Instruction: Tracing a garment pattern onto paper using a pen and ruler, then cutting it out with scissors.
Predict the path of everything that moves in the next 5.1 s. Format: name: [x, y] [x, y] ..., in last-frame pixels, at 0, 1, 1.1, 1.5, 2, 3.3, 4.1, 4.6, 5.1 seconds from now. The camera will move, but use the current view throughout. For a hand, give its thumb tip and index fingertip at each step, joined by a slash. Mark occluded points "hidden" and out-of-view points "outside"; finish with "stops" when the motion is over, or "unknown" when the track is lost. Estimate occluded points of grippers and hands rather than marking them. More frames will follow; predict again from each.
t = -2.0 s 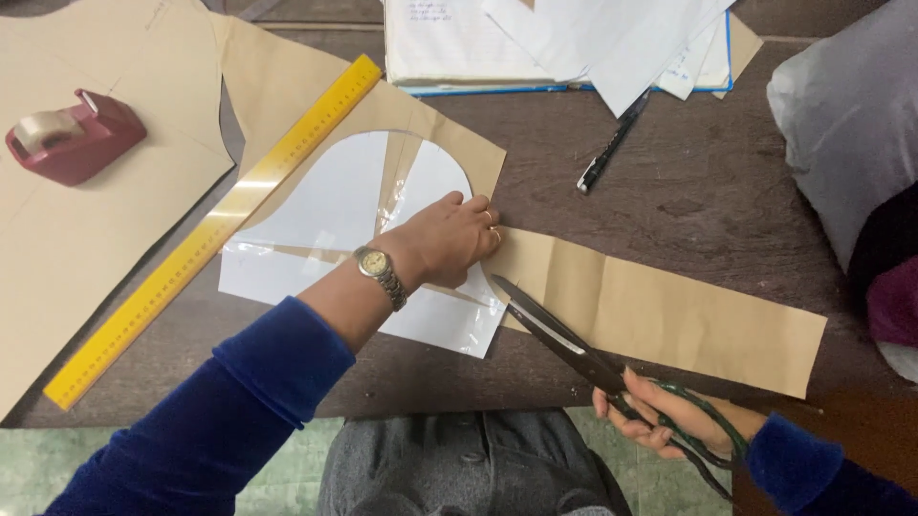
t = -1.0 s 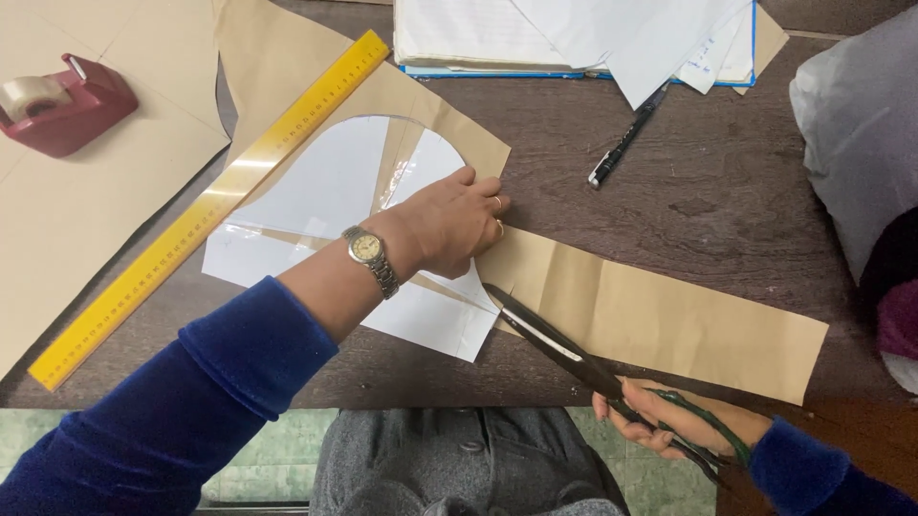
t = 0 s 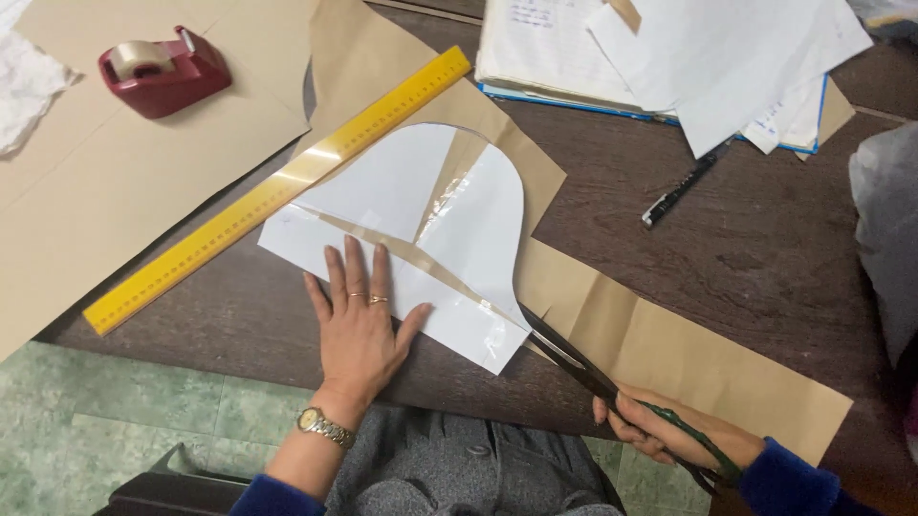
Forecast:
large black scissors with green handles: [602, 387] [599, 391] [601, 392] [599, 393] [593, 389] [595, 398] [579, 407] [569, 407] [543, 391]
right hand: [612, 393]/[596, 427] [606, 395]/[596, 430] [607, 395]/[595, 429] [606, 394]/[596, 430] [601, 390]/[584, 426] [590, 398]/[584, 429] [577, 411]/[560, 438] [574, 402]/[545, 436] [555, 380]/[514, 411]

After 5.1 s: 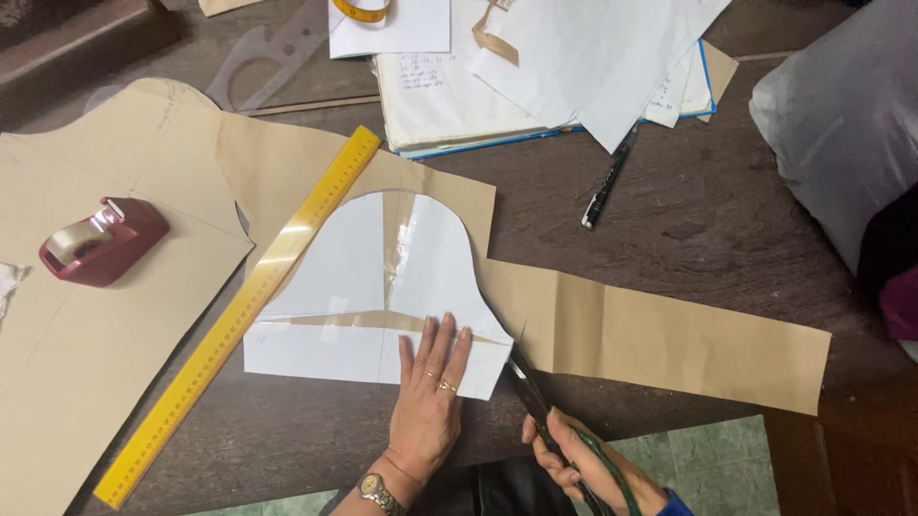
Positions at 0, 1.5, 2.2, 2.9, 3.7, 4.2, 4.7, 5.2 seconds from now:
large black scissors with green handles: [544, 416] [505, 370] [517, 300] [532, 298] [564, 289] [578, 281] [584, 285] [568, 279]
left hand: [445, 382]/[468, 332] [459, 384]/[457, 341] [473, 414]/[463, 356] [479, 454]/[469, 364] [437, 296]/[423, 249] [433, 278]/[429, 234] stops
right hand: [550, 403]/[524, 443] [506, 328]/[466, 368] [527, 284]/[503, 330] [563, 279]/[515, 326] [576, 283]/[562, 324] [589, 281]/[576, 306] [594, 293]/[585, 313] [573, 279]/[573, 316]

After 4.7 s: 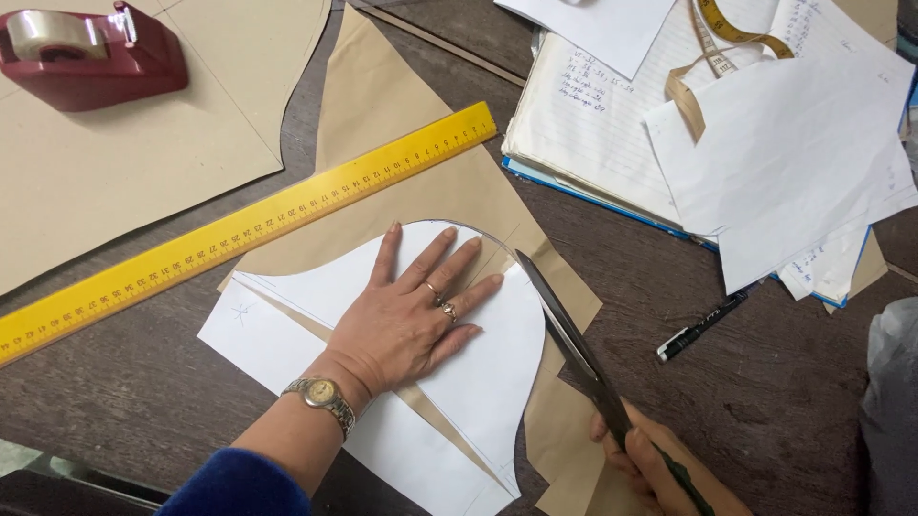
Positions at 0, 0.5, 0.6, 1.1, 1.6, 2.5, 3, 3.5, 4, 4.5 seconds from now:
large black scissors with green handles: [610, 403] [611, 402] [612, 403] [615, 401] [618, 402] [620, 378] [629, 374] [628, 350] [633, 335] [631, 315]
right hand: [621, 423]/[592, 429] [624, 412]/[591, 441] [625, 409]/[594, 441] [633, 404]/[597, 435] [627, 406]/[598, 437] [626, 391]/[620, 427] [646, 395]/[614, 366] [633, 368]/[626, 392] [640, 358]/[658, 379] [633, 340]/[646, 354]

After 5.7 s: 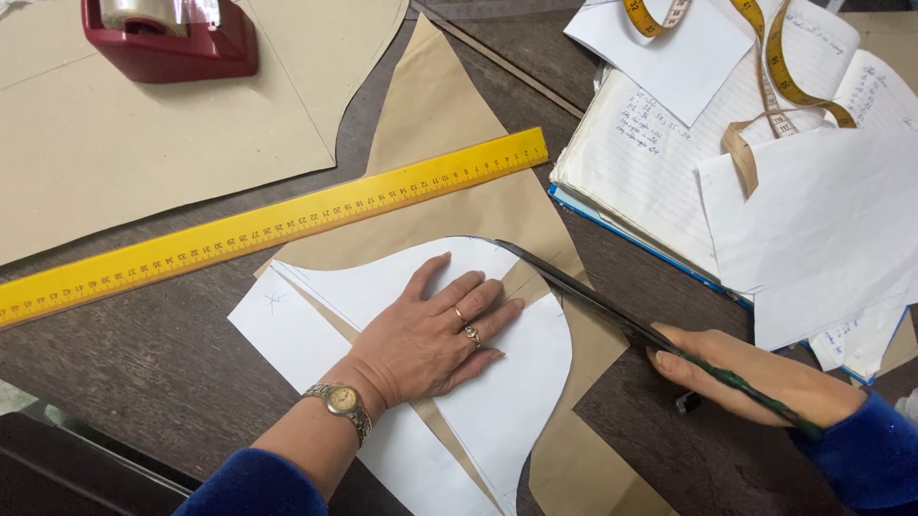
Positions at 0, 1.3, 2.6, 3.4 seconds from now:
large black scissors with green handles: [656, 338] [651, 309] [677, 334] [641, 490]
long yellow ruler: [265, 226] [265, 226] [265, 226] [290, 115]
left hand: [501, 356]/[519, 302] [499, 350]/[511, 299] [486, 348]/[501, 300] [232, 150]/[207, 144]
right hand: [649, 360]/[631, 367] [647, 337]/[661, 334] [671, 369]/[678, 322] [601, 496]/[647, 475]

